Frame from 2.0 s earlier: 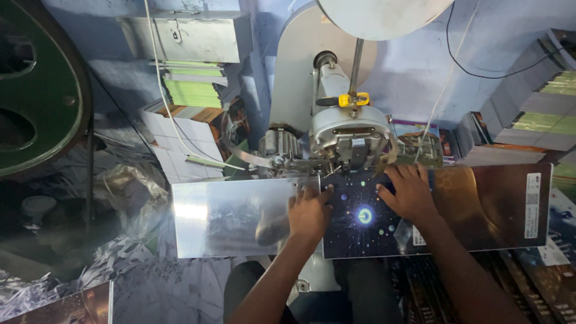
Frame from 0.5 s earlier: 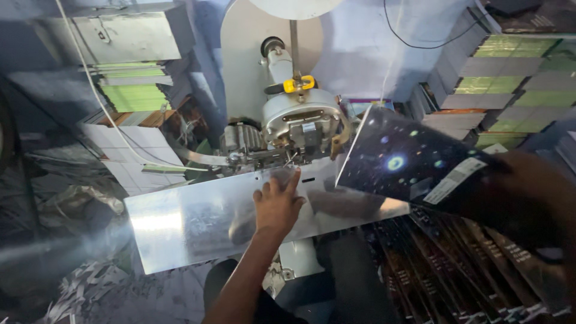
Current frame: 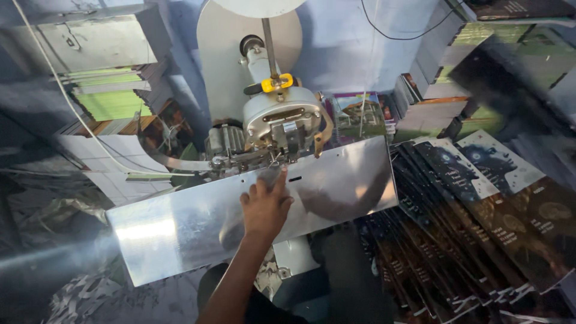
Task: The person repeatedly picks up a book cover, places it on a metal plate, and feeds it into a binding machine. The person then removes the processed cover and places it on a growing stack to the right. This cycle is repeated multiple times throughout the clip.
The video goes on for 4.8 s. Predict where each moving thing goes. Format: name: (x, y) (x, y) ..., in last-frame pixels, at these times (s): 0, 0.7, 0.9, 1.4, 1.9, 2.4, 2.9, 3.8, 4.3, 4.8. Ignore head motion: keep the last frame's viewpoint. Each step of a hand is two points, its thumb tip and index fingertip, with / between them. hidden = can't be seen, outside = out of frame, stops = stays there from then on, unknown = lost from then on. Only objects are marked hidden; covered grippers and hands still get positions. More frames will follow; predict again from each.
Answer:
navy and brown printed book cover: (527, 112) (489, 212) (446, 209) (446, 209) (446, 209) (446, 209) (446, 209) hidden hidden hidden
left hand: (291, 202)/(284, 170) (291, 201)/(283, 170) (291, 201)/(283, 170) (282, 209)/(279, 180) (234, 219)/(227, 196) (201, 229)/(186, 198) (134, 279)/(106, 256) outside outside outside
right hand: (503, 194)/(518, 185) (459, 175)/(472, 152) (436, 166)/(450, 140) (347, 196)/(348, 168) (252, 221)/(242, 197) (211, 205)/(197, 184) (203, 203)/(199, 177) (200, 204)/(193, 177) (151, 293)/(149, 271) outside

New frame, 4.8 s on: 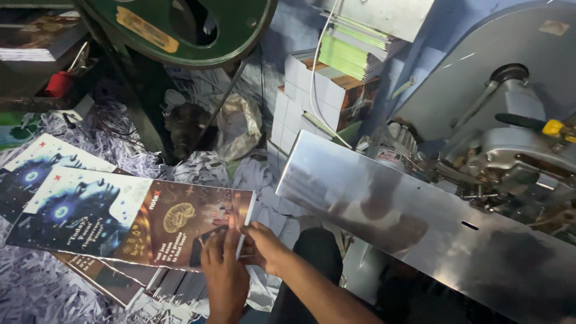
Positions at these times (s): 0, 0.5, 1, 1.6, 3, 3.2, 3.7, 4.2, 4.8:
navy and brown printed book cover: (135, 221) (159, 215) (195, 213) (203, 213) (210, 214) (226, 213) (273, 191) (280, 178) (261, 191)
left hand: (235, 257)/(233, 228) (255, 251)/(242, 229) (239, 169)/(235, 169) (245, 172)/(238, 179) (250, 164)/(245, 173) (248, 160)/(235, 174) (177, 137)/(146, 126) (131, 173)/(147, 173) (134, 151)/(132, 137)
right hand: (242, 226)/(237, 228) (263, 223)/(261, 206) (295, 221)/(292, 204) (297, 221)/(299, 203) (304, 242)/(297, 237) (327, 240)/(320, 236) (384, 231)/(376, 227) (385, 227)/(380, 225) (420, 205)/(373, 224)

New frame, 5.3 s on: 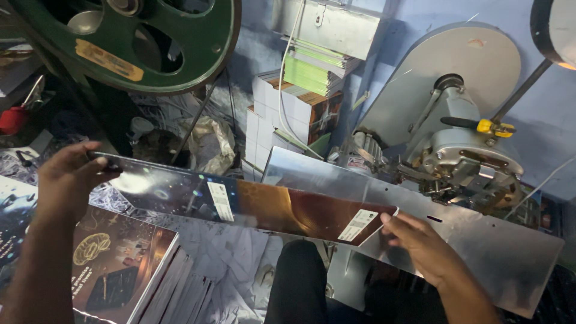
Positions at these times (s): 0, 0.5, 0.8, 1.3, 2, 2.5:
navy and brown printed book cover: (239, 201) (235, 193) (227, 186) (210, 151) (251, 169) (277, 185)
left hand: (102, 163)/(99, 148) (100, 131)/(98, 117) (86, 130)/(83, 118) (59, 83)/(51, 67) (158, 105)/(158, 97) (197, 128)/(198, 118)
right hand: (388, 217)/(381, 223) (389, 221)/(379, 226) (382, 218)/(368, 215) (350, 203)/(343, 199) (363, 187)/(357, 187) (386, 198)/(384, 203)

